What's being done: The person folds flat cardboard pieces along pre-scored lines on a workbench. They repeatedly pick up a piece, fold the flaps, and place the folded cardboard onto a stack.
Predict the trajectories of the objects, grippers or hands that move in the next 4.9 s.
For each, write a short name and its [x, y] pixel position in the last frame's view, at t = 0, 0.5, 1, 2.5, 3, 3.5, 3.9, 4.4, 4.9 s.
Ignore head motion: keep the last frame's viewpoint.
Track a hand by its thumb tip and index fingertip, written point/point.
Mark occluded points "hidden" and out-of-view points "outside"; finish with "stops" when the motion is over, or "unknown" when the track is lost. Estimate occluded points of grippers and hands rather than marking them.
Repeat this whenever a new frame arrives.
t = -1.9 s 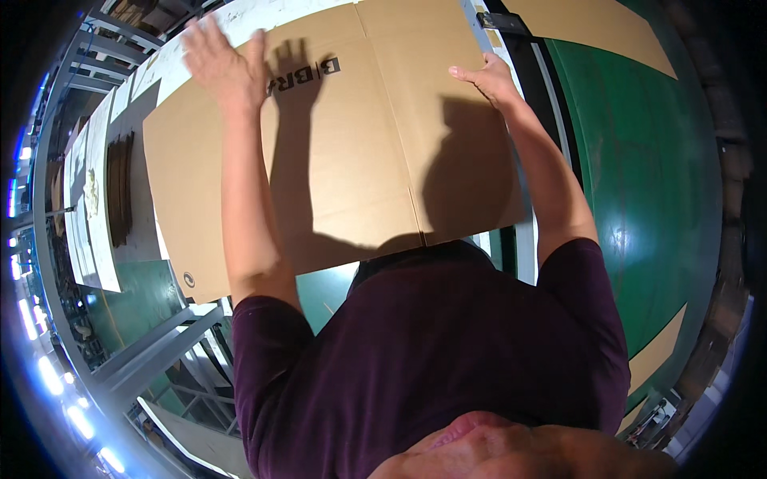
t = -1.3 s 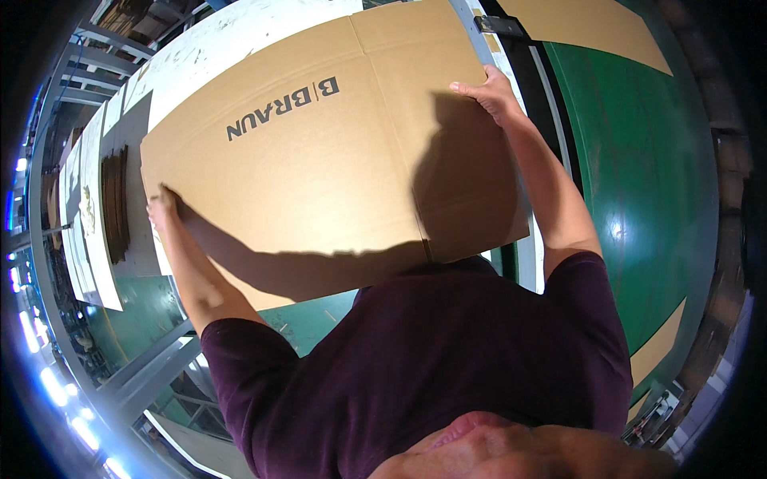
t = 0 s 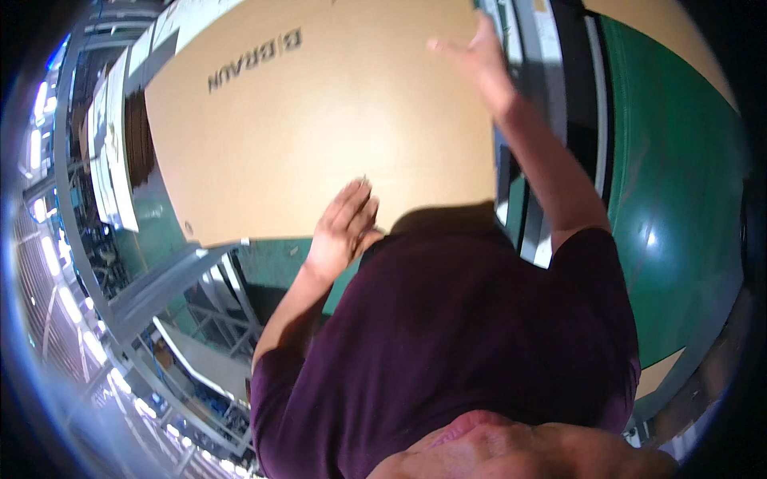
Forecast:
B|Braun printed cardboard box blank: [324, 126] [307, 109] [307, 97] [281, 118] [239, 144] hidden hidden hidden hidden
B|Braun printed cardboard box blank: [665, 36] outside [647, 8] [639, 61] [542, 68] [228, 235] [246, 286] [287, 249] [256, 187]
left hand: [377, 235]/[373, 201] [365, 241]/[362, 217] [358, 230]/[361, 212] [390, 214]/[382, 184] [408, 208]/[407, 179] [354, 224]/[369, 211] [385, 277]/[387, 260] [381, 219]/[383, 214] [391, 219]/[382, 214]
right hand: [430, 43]/[459, 19] [583, 11]/[589, 0] [620, 68]/[619, 57] [704, 162]/[696, 153] [587, 213]/[603, 193] [277, 223]/[276, 226] [419, 251]/[407, 236] [542, 233]/[554, 213] [399, 202]/[392, 187]

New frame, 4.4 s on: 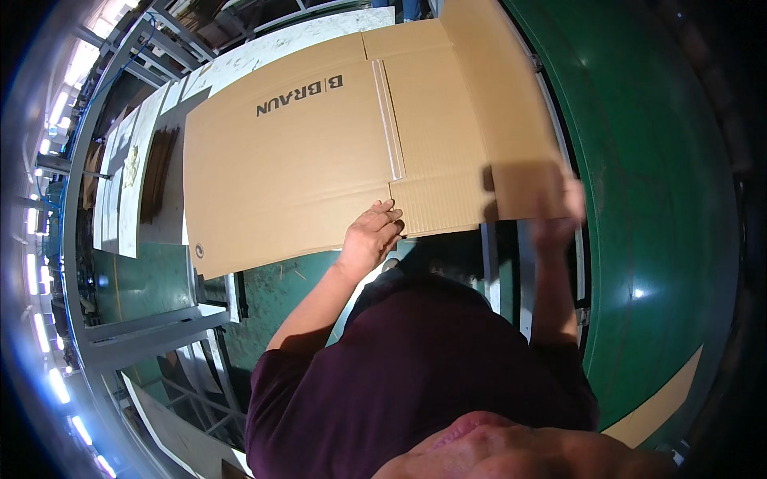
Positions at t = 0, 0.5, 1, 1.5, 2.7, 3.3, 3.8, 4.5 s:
B|Braun printed cardboard box blank: [360, 150] [324, 153] [313, 150] [331, 151] hidden hidden hidden [365, 134]
B|Braun printed cardboard box blank: [657, 405] [657, 405] [657, 405] [657, 405] [588, 466] [583, 431] [631, 433] [611, 373]
left hand: [397, 235]/[400, 226] [405, 239]/[398, 231] [402, 237]/[403, 219] [371, 237]/[373, 221] [489, 282]/[494, 266] [498, 274]/[504, 257] [487, 264]/[492, 245] [354, 211]/[351, 191]
right hand: [535, 194]/[539, 177] [413, 218]/[407, 206] [408, 164]/[413, 122] [418, 146]/[450, 130] [551, 422]/[553, 419] [513, 416]/[531, 417] [578, 466]/[584, 462] [575, 373]/[578, 369]

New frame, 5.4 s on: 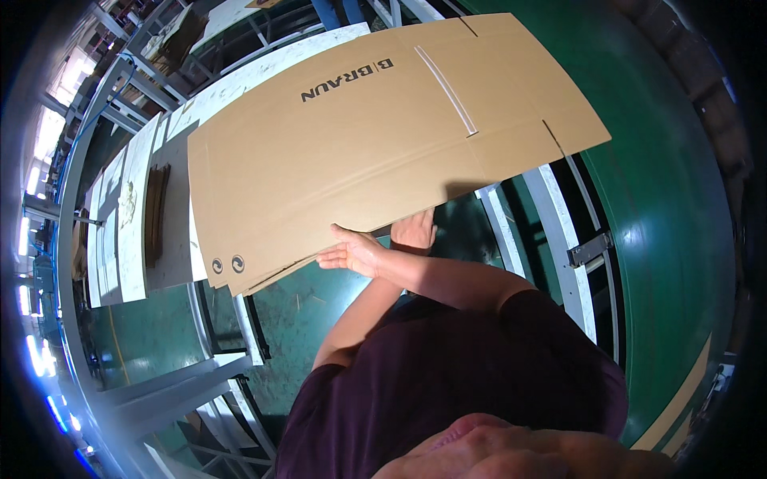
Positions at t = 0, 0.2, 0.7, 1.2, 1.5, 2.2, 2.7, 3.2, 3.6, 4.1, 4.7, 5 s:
B|Braun printed cardboard box blank: [383, 138] [377, 141] [405, 118] [380, 121] [352, 128] [344, 154] [352, 165] [356, 145] [354, 151] [350, 155] stops
left hand: [435, 227]/[429, 209] [415, 282]/[422, 267] [457, 203]/[464, 195] [451, 202]/[450, 195] [436, 195]/[418, 163] [187, 173]/[201, 177] [187, 179]/[184, 198] [420, 201]/[408, 168] [452, 196]/[437, 166] [448, 198]/[439, 171] [442, 193]/[436, 180] [441, 191]/[436, 172]
right hand: [334, 225]/[328, 236] [359, 224]/[348, 243] [583, 157]/[579, 150] [466, 183]/[458, 179] [469, 163]/[462, 129] [464, 84]/[465, 74] [436, 85]/[448, 73] [437, 80]/[447, 71] [451, 68]/[452, 72] [461, 67]/[459, 70] [454, 194]/[443, 175] [449, 197]/[440, 175]

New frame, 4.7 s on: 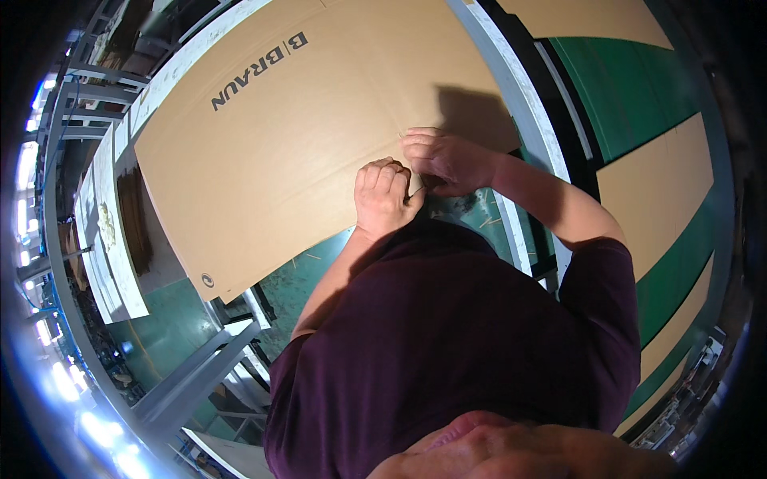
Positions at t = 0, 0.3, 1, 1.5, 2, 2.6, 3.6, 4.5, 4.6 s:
B|Braun printed cardboard box blank: [318, 132] [316, 131] [298, 117] [298, 117] [298, 117] [298, 117] hidden hidden hidden
B|Braun printed cardboard box blank: [657, 194] [657, 194] [617, 76] [650, 45] [532, 35] outside [335, 122] [312, 129] [314, 129]
left hand: [418, 187]/[409, 174] [417, 184]/[410, 164] [398, 198]/[395, 164] [403, 193]/[393, 162] [399, 199]/[393, 163] [416, 184]/[409, 150] [401, 267]/[403, 253] [429, 184]/[421, 176] [429, 185]/[419, 174]
right hand: [433, 190]/[418, 170] [427, 194]/[415, 166] [592, 144]/[595, 132] [708, 75]/[709, 81] [546, 78]/[541, 84] [629, 47]/[631, 45] [374, 241]/[369, 250] [437, 159]/[419, 150] [438, 160]/[420, 150]

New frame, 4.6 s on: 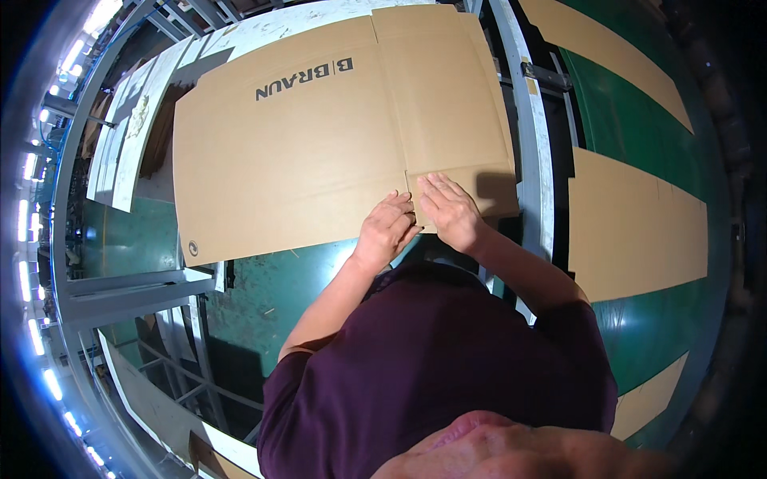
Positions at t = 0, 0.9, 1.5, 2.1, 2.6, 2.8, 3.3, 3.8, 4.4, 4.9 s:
B|Braun printed cardboard box blank: [348, 138] [346, 153] [340, 151] [354, 134] [328, 138] [328, 138] [328, 138] [328, 138] hidden hidden
B|Braun printed cardboard box blank: [650, 399] [650, 399] [650, 399] [636, 200] [690, 148] [667, 142] [598, 81] [576, 45] [308, 176] [377, 151]
left hand: [417, 229]/[413, 215] [407, 80]/[386, 53] [415, 98]/[394, 73] [396, 227]/[389, 189] [375, 250]/[380, 209] [378, 255]/[382, 215] [377, 257]/[381, 217] [400, 243]/[398, 207] [406, 258]/[416, 233] [229, 238]/[237, 225]
right hand: [434, 212]/[423, 196] [463, 68]/[479, 68] [464, 66]/[483, 74] [581, 260]/[592, 250] [624, 167]/[631, 161] [711, 178]/[712, 184] [572, 139]/[569, 139] [618, 101]/[614, 96] [316, 236]/[302, 241] [293, 255]/[291, 277]

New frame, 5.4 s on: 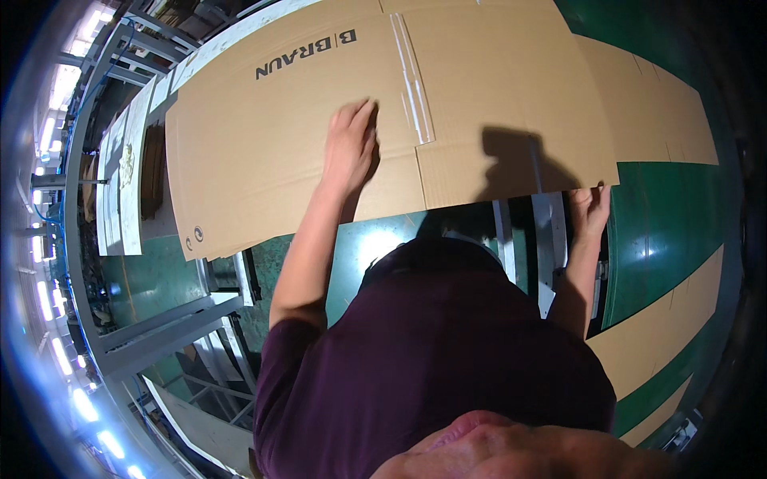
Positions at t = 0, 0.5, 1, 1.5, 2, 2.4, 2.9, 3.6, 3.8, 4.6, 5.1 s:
B|Braun printed cardboard box blank: [383, 120] [398, 119] [422, 104] [380, 113] [315, 115] [327, 111] [372, 90] [374, 77] [375, 71] [306, 105] hidden
B|Braun printed cardboard box blank: [653, 110] [653, 110] [653, 110] [653, 110] [653, 110] [653, 110] [653, 110] [651, 78] [661, 95] [541, 35] [399, 102]
left hand: [367, 131]/[371, 105] [395, 128]/[414, 116] [573, 59]/[531, 5] [454, 216]/[467, 187] [421, 208]/[421, 199] [428, 203]/[423, 188] [424, 202]/[416, 185] [415, 206]/[410, 192] [418, 202]/[416, 187] [425, 200]/[424, 180] [409, 209]/[412, 202]
right hand: [597, 179]/[586, 161] [598, 155]/[610, 147] [590, 156]/[601, 144] [561, 148]/[570, 126] [442, 187]/[430, 171] [446, 187]/[431, 171] [528, 149]/[537, 125] [671, 123]/[677, 115] [730, 167]/[732, 175] [564, 107]/[560, 97] [412, 196]/[395, 183]

